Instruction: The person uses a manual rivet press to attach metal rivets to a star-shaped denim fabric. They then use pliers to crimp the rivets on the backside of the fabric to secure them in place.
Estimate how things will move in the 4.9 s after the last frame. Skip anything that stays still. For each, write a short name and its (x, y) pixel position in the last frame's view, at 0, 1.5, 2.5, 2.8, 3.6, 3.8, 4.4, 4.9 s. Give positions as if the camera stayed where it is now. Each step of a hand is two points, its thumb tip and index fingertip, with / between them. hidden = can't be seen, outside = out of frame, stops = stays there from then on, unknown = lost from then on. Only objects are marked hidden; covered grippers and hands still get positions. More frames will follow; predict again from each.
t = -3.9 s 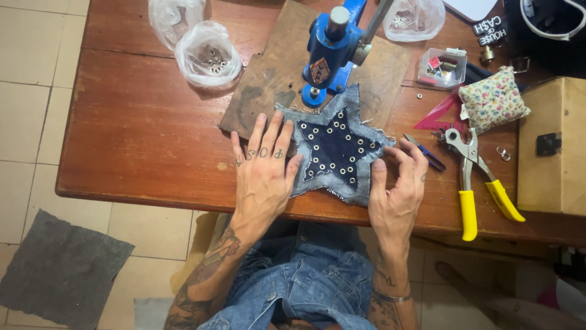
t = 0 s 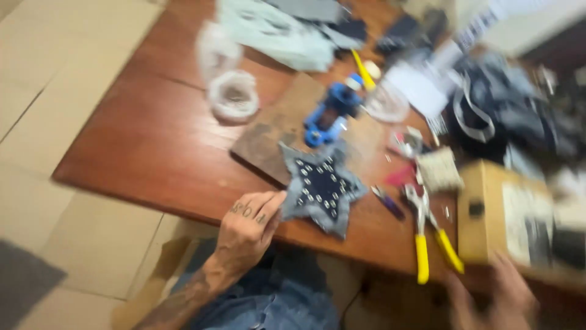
star-shaped denim patch with eyelets: (320, 183) (288, 167) stops
yellow-handled punch pliers: (426, 224) (320, 263) (401, 261) (457, 234) (409, 173) (406, 169) (386, 168) (384, 168)
left hand: (281, 208)/(284, 190) (290, 188)/(258, 194) (274, 196)/(269, 187) (177, 158)/(178, 158) (138, 135)/(141, 138) (138, 136)/(140, 140) (137, 141)/(139, 144) (138, 142)/(140, 143)
right hand: (443, 260)/(479, 239) (315, 294)/(317, 262) (365, 258)/(369, 259) (413, 216)/(419, 219) (398, 168)/(412, 172) (398, 170)/(413, 169) (383, 173)/(401, 161) (385, 173)/(401, 161)

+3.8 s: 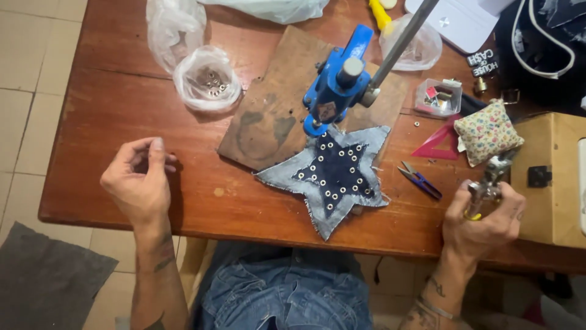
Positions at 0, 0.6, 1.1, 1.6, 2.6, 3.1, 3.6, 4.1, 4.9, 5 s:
yellow-handled punch pliers: (486, 189) (457, 188) (454, 187) stops
right hand: (472, 185)/(495, 187) (451, 190)/(480, 177) stops

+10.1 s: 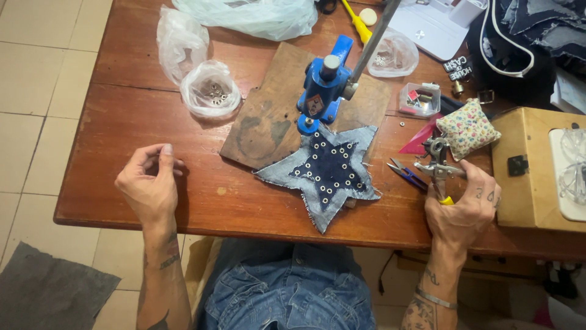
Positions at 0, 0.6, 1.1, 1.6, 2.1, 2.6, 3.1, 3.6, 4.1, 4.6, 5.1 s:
star-shaped denim patch with eyelets: (327, 167) (327, 167) (327, 167) (336, 165) (331, 164) (331, 164) (331, 164) (331, 164) (325, 165) (293, 194) (291, 193)
yellow-handled punch pliers: (440, 171) (439, 171) (440, 172) (362, 286) (405, 287) (396, 271) (415, 267) (380, 281) (393, 285) (329, 277) (323, 267)
left hand: (169, 147)/(171, 146) (169, 146)/(172, 146) (169, 147)/(170, 146) (322, 198)/(333, 172) (345, 252)/(348, 236) (380, 263)/(383, 252) (344, 217)/(334, 206) (291, 213)/(295, 220) (345, 204)/(344, 222) (280, 219)/(285, 221) (282, 222)/(289, 232)
right hand: (442, 177)/(463, 161) (441, 175)/(464, 161) (441, 178)/(467, 161) (351, 303)/(358, 297) (387, 310)/(387, 307) (371, 302)/(361, 253) (409, 305)/(379, 267) (376, 321)/(350, 281) outside/(372, 275) (324, 317)/(314, 288) (316, 305)/(308, 281)

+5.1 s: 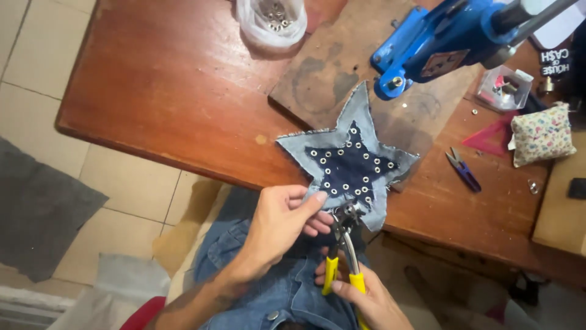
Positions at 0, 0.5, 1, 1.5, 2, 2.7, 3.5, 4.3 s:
star-shaped denim patch with eyelets: (349, 169) (333, 164) (333, 170) (328, 187) (329, 192) (331, 192) (334, 191) (334, 198)
yellow-handled punch pliers: (344, 246) (348, 237) (344, 227) (346, 244) (348, 242) (346, 240) (344, 240) (350, 251)
left hand: (323, 195)/(326, 207) (317, 200)/(312, 212) (322, 210)/(320, 220) (322, 213)/(304, 231) (327, 222)/(314, 229) (329, 222)/(322, 213) (329, 223)/(320, 218) (327, 228)/(317, 224)
right hand: (333, 282)/(324, 255) (336, 279)/(327, 252) (334, 260)/(329, 255) (335, 272)/(323, 256) (337, 270)/(326, 263) (335, 268)/(331, 265) (330, 261)/(335, 278) (332, 275)/(323, 267)

